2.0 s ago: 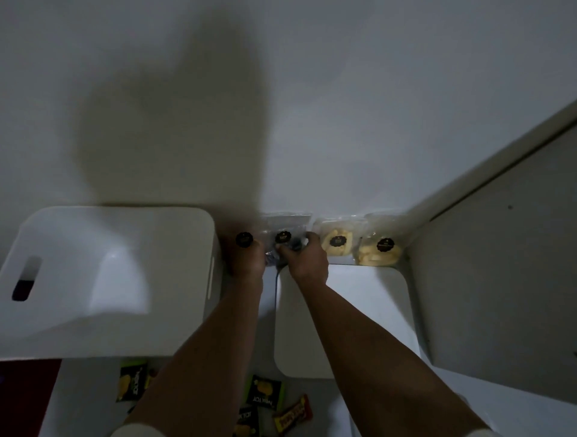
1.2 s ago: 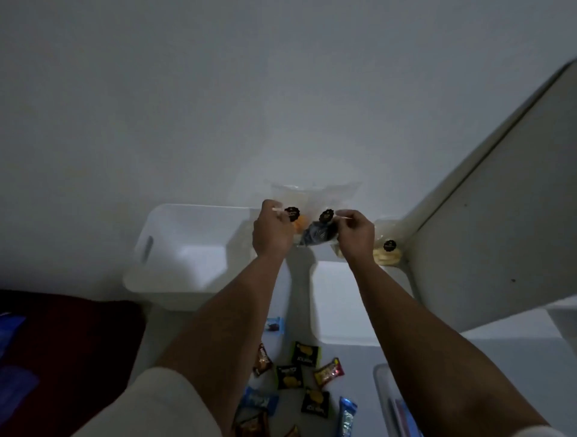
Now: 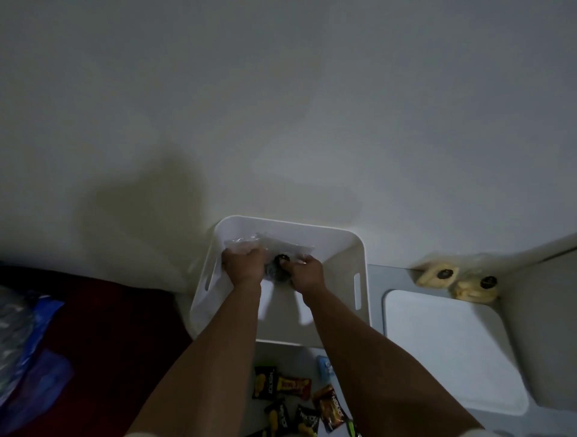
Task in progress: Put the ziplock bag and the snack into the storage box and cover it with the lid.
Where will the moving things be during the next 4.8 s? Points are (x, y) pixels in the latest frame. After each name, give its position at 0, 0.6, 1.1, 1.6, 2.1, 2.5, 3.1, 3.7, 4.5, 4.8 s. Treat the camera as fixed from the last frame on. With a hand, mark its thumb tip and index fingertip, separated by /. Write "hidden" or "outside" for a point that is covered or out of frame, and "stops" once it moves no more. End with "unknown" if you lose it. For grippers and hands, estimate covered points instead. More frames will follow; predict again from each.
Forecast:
ziplock bag with orange contents: (243, 250) (244, 263) stops
ziplock bag with yellow slices: (439, 276) (439, 276) (439, 276) (440, 274) (455, 272) (368, 260) (281, 269) (285, 285) stops
ziplock bag with yellow sticks: (479, 287) (479, 287) (479, 287) (474, 286) (499, 282) (428, 261) (316, 269) (311, 278) stops
left hand: (258, 250)/(256, 248) (312, 248)/(302, 236) (459, 275)/(440, 258) (439, 271)/(429, 269) (444, 262)/(450, 264) (345, 249)/(352, 250) (261, 259)/(265, 257) (283, 267)/(276, 272) (431, 349)/(431, 351) (519, 435)/(505, 427)
right hand: (277, 263)/(288, 261) (357, 263)/(353, 259) (509, 299)/(506, 300) (484, 275)/(490, 277) (522, 283)/(521, 285) (456, 256)/(455, 261) (341, 257)/(332, 264) (312, 269)/(326, 274) (484, 383)/(472, 358) outside

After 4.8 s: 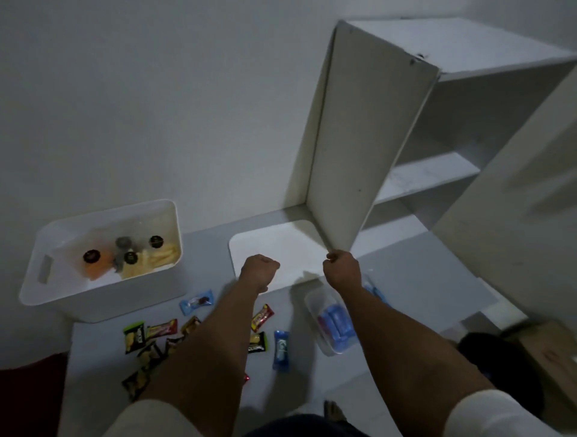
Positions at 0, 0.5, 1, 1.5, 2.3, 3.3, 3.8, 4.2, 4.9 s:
clear container of dark blue snacks: (334, 321) (334, 321) (337, 321) (344, 336) (254, 262) (156, 268) (148, 266) hidden hidden
clear container of light blue snacks: (371, 290) (366, 305) (359, 284) (336, 322) (244, 246) (154, 258) (147, 258) (151, 255) (151, 255)
green-edged black snack packet: (257, 341) (257, 341) (257, 341) (257, 341) (257, 341) (257, 341) (257, 341) (257, 341) (244, 351)
bunch of brown and green snack packets: (142, 371) (142, 371) (142, 371) (142, 371) (142, 371) (142, 371) (142, 371) (142, 371) (169, 385)
left hand: (277, 265)/(275, 267) (324, 306)/(312, 306) (323, 303)/(326, 315) (336, 308)/(331, 323) (239, 244)/(220, 244) (134, 263)/(133, 267) (122, 242)/(121, 246) (147, 302)/(140, 293) (205, 422)/(167, 370)
right hand: (327, 266)/(325, 261) (389, 292)/(396, 295) (386, 278)/(384, 280) (362, 308)/(365, 307) (255, 232)/(258, 226) (143, 260)/(162, 248) (133, 240)/(144, 230) (226, 268)/(229, 269) (233, 411)/(241, 334)

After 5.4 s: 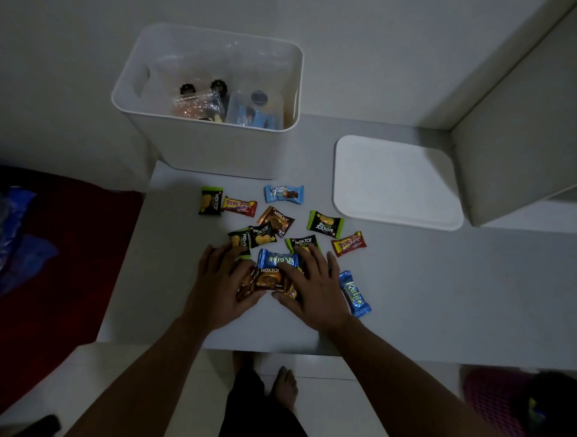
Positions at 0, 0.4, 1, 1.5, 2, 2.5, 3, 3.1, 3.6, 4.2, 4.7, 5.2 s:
red wafer packet: (349, 243) (349, 243) (300, 238) (304, 250) stops
blue Kalpa wafer packet: (278, 259) (271, 259) (266, 256) (324, 234) (339, 260) (320, 262) (339, 243) (350, 237) (361, 275) hidden hidden hidden
blue Kalpa wafer packet: (354, 294) (354, 294) (354, 294) (354, 294) (354, 294) (354, 294) (354, 294) (354, 294) (331, 291) hidden hidden hidden
brown Nextar snack packet: (270, 280) (266, 277) (266, 272) (309, 240) (322, 279) (323, 284) (345, 256) (360, 247) (346, 263) (331, 280) (344, 197) (199, 26)
green-edged black snack packet: (303, 244) (297, 243) (298, 262) (299, 283) (299, 283) (288, 297) (277, 291) (275, 290) (267, 285) (271, 279) (272, 218) (165, 84)
bunch of brown and green snack packets: (240, 268) (242, 266) (245, 265) (246, 269) (259, 266) (274, 267) (267, 260) (265, 261) (258, 264) (261, 269) (260, 210) (166, 78)
left hand: (263, 289)/(249, 265) (262, 290)/(254, 251) (254, 282)/(254, 263) (250, 282)/(254, 256) (269, 296)/(274, 267) (295, 299)/(282, 290) (275, 279)/(279, 272) (272, 276)/(278, 270) (269, 302)/(270, 280) (267, 293)/(271, 279) (268, 225)/(271, 209) (167, 54)/(167, 65)
right hand: (276, 292)/(282, 262) (274, 286)/(279, 251) (273, 273)/(278, 257) (325, 251)/(333, 241) (323, 299)/(352, 257) (315, 291)/(329, 273) (334, 257)/(347, 260) (346, 246)/(359, 255) (340, 288)/(347, 263) (325, 292)/(333, 273) (334, 203)/(339, 193) (186, 34)/(200, 47)

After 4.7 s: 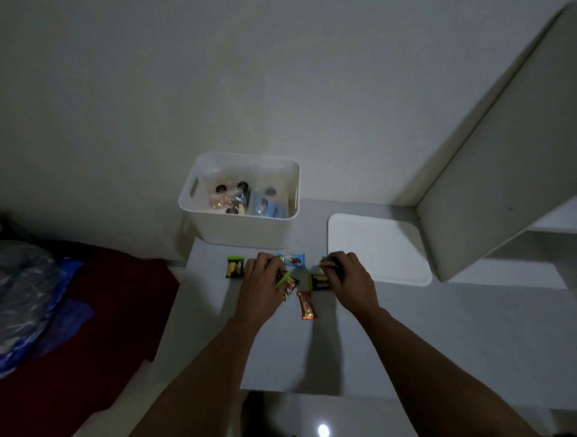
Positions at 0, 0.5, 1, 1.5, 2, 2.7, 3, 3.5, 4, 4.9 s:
green-edged black snack packet: (235, 267) (235, 267) (235, 267) (239, 262) (259, 271) hidden hidden hidden hidden hidden
red wafer packet: (256, 270) (256, 270) (256, 270) (256, 270) (274, 279) (262, 275) (264, 269) (268, 257) (217, 154) hidden
light blue snack packet: (291, 260) (291, 260) (291, 260) (291, 260) (291, 260) (278, 270) (278, 267) (316, 253) (250, 158) hidden
green-edged black snack packet: (320, 282) (320, 282) (320, 282) (319, 284) (322, 277) (324, 273) (325, 271) (326, 268) hidden hidden
red wafer packet: (307, 305) (307, 305) (307, 305) (307, 305) (287, 278) hidden hidden hidden hidden hidden
brown Nextar snack packet: (330, 264) (238, 164) hidden hidden hidden hidden hidden hidden hidden hidden
green-edged black snack packet: (282, 279) (211, 192) (221, 206) (230, 219) (230, 219) (230, 219) (230, 219) hidden hidden hidden
bunch of brown and green snack packets: (273, 274) (211, 186) (212, 200) (213, 214) (213, 214) (213, 214) (213, 214) (213, 214) hidden hidden
left hand: (280, 284)/(282, 273) (218, 179)/(216, 184) (223, 173)/(225, 177) (264, 294)/(249, 254) (280, 292)/(275, 272) (268, 291)/(267, 275) (257, 288)/(261, 278) (268, 266)/(272, 252) (218, 158)/(217, 149) (358, 208)/(353, 205)
right hand: (324, 268)/(327, 261) (230, 169)/(237, 173) (264, 169)/(259, 168) (305, 277)/(322, 260) (276, 298)/(294, 258) (284, 277)/(284, 266) (287, 277)/(284, 265) (314, 261)/(315, 250) (242, 162)/(246, 158) (387, 220)/(393, 220)

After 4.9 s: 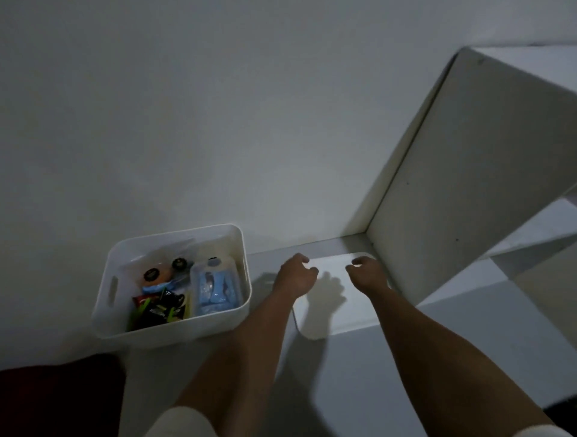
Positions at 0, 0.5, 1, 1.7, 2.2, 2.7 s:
white box lid: (341, 295) (344, 291) (343, 285) (266, 247) (165, 275) (175, 275)
left hand: (315, 270)/(308, 264) (321, 305)/(296, 295) (311, 279)/(292, 295) (211, 239)/(203, 233) (96, 284)/(88, 272) (106, 296)/(105, 277)
right hand: (347, 269)/(352, 265) (371, 295)/(385, 287) (375, 277)/(385, 284) (327, 237)/(324, 253) (241, 269)/(238, 260) (245, 272)/(247, 260)

